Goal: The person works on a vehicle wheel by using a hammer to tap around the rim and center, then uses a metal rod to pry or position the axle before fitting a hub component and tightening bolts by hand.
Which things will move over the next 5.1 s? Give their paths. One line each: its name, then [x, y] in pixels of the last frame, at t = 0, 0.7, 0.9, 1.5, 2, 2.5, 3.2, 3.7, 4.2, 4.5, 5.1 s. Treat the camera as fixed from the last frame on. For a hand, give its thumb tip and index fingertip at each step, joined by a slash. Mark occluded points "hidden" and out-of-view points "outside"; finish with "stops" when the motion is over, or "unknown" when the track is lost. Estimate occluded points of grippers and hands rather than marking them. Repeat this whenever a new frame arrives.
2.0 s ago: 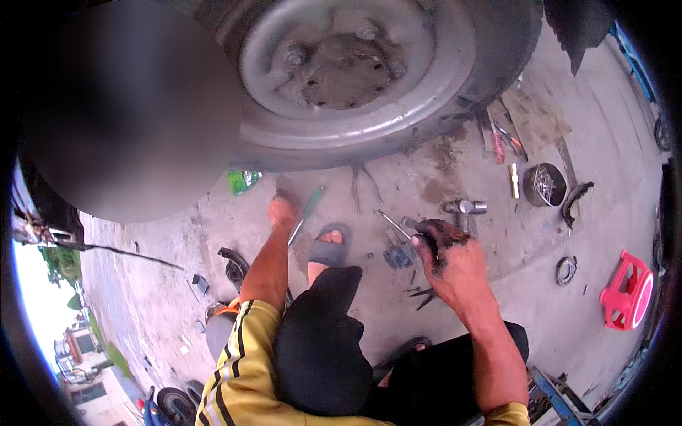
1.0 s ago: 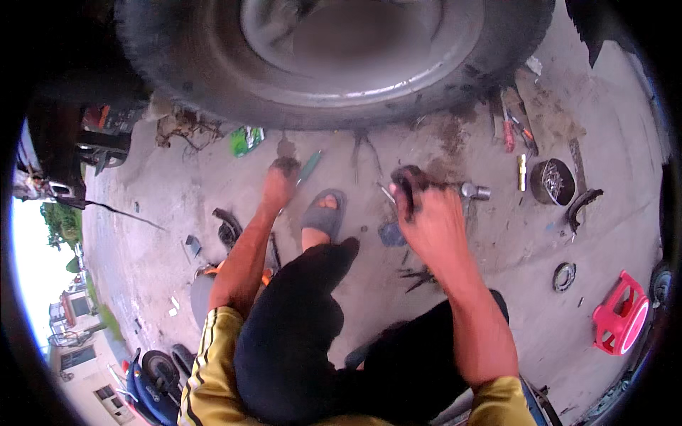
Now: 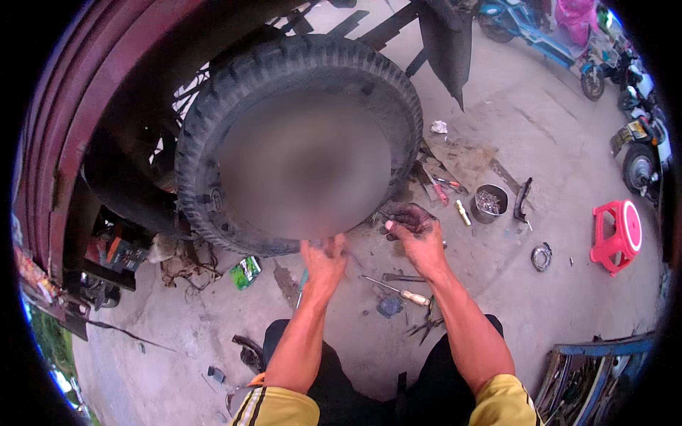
green and white packet: [246, 273] [246, 273] [246, 273] [246, 273] [246, 273] [246, 273] [246, 273] [246, 274] [245, 279] [235, 298] [228, 300]
small dark bolt: [382, 215] [363, 192] [358, 187] [341, 167] [339, 167] [348, 162] [346, 158] [349, 156] [358, 150] [365, 143] [358, 141]
small dark bolt: hidden hidden hidden hidden hidden hidden hidden [263, 259] [263, 259] [263, 259] [292, 275]
left hand: [346, 222]/[334, 213] [254, 225]/[234, 214] [260, 220]/[221, 218] [245, 224]/[220, 211] [250, 220]/[216, 212] [256, 214]/[217, 213] [255, 231]/[218, 219] [252, 284]/[247, 286] [238, 296]/[238, 299] [233, 289]/[230, 284] [270, 278]/[268, 270]
right hand: [388, 224]/[391, 212] [343, 185]/[352, 180] [344, 183]/[353, 177] [342, 174]/[354, 176] [335, 175]/[360, 174] [341, 173]/[356, 181] [343, 164]/[361, 163] [353, 161]/[374, 158] [353, 153]/[377, 150] [370, 144]/[373, 163] [360, 150]/[371, 167]

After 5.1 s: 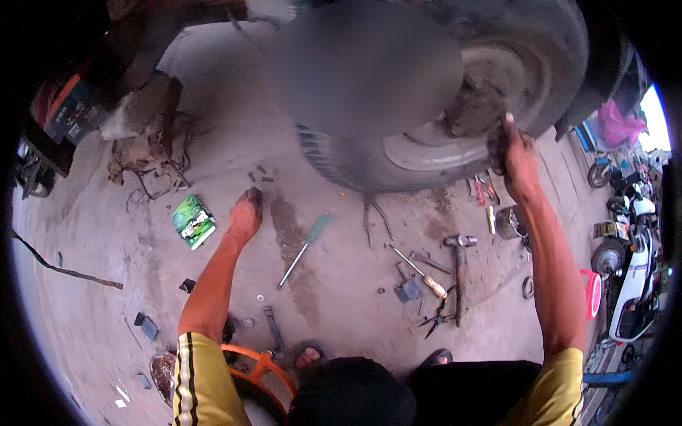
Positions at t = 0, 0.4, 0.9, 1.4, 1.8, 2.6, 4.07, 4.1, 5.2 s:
vehicle wheel with black tire and gray rim: [453, 85] [453, 85] [453, 85] [453, 85] [453, 85] [449, 83] [469, 88] stops
small dark bolt: [327, 217] [394, 255] [438, 192] [472, 136] [467, 133] [465, 131] [485, 127] [487, 129] hidden
small dark bolt: [261, 169] [261, 169] [261, 169] hidden hidden hidden [252, 178] [251, 178] [409, 198]
left hand: [258, 209]/[259, 198] [386, 254]/[380, 247] [432, 202]/[414, 185] [354, 187]/[344, 155] [318, 210]/[307, 188] [331, 147]/[270, 100] [261, 194]/[262, 182] [265, 196]/[267, 185] [414, 203]/[409, 196]
right hand: [505, 118]/[497, 138] [419, 251]/[416, 230] [462, 201]/[461, 191] [476, 146]/[476, 146] [473, 138]/[473, 148] [467, 141]/[473, 154] [482, 136]/[479, 148] [485, 136]/[477, 150] [428, 204]/[438, 197]

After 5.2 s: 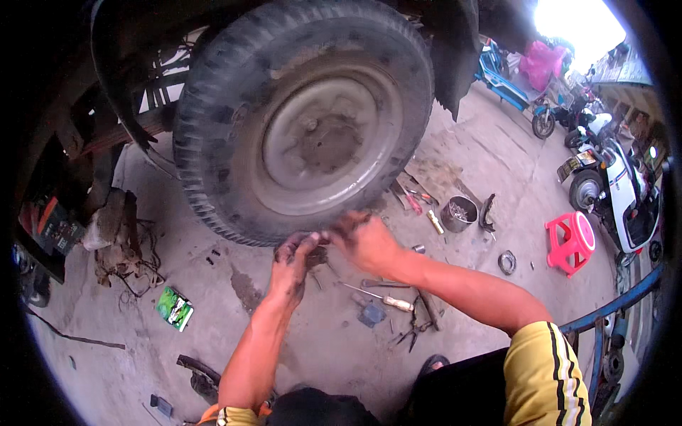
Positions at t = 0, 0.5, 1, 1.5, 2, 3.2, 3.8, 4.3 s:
small dark bolt: [323, 236] [337, 174] [344, 166] [336, 169] [337, 173] [335, 163] [344, 164] hidden
left hand: [317, 239]/[315, 235] [240, 229]/[197, 214] [242, 213]/[191, 198] [241, 216]/[190, 201] [239, 216]/[190, 202] [239, 218]/[193, 213] [220, 209]/[184, 200] [231, 216]/[195, 214]
right hand: [332, 236]/[341, 226] [340, 181]/[349, 180] [345, 169]/[348, 184] [336, 176]/[348, 180] [336, 181]/[350, 187] [338, 171]/[343, 187] [341, 167]/[341, 188] [343, 171]/[348, 184]

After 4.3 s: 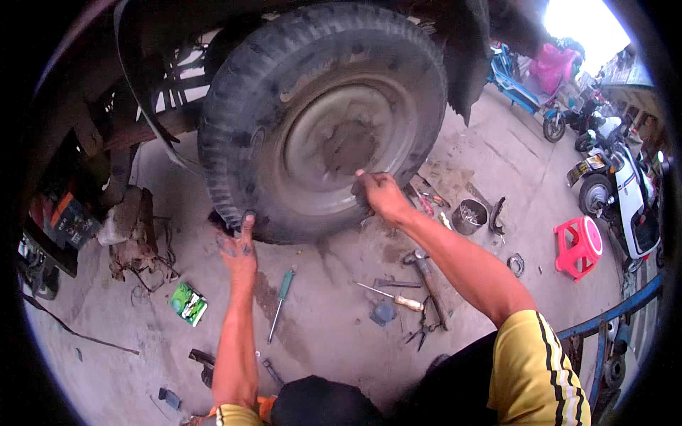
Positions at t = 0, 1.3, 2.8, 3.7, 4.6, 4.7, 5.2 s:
vehicle wheel with black tire and gray rim: [330, 128] [329, 130] [333, 131] [321, 130] [313, 134] stops
left hand: [246, 217]/[210, 215] [243, 186]/[206, 170] [254, 210]/[221, 202] [252, 234]/[228, 224] [249, 261]/[229, 244] [247, 262]/[228, 244] [252, 254]/[225, 239]
right hand: [355, 175]/[360, 187] [348, 179]/[360, 187] [346, 178]/[358, 187] [342, 176]/[356, 190] [392, 83]/[432, 44] [398, 90]/[439, 59] [411, 138]/[417, 144]

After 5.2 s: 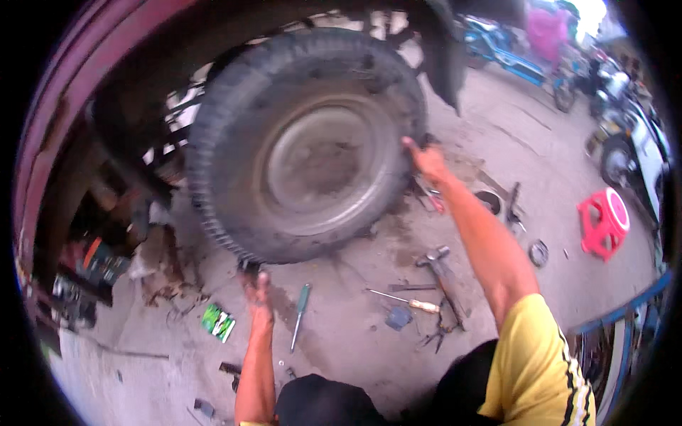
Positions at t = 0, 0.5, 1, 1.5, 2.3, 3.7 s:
small dark bolt: hidden hidden [243, 280] [243, 280] hidden [327, 155]
left hand: [264, 273]/[242, 260] [245, 217]/[203, 207] [327, 265]/[316, 261] [279, 323]/[276, 318] [251, 290]/[251, 282] [323, 153]/[309, 138]
right hand: [406, 142]/[418, 144] [408, 157]/[418, 158] [400, 110]/[420, 78] [416, 130]/[436, 106] [409, 129]/[432, 110] [339, 165]/[344, 155]

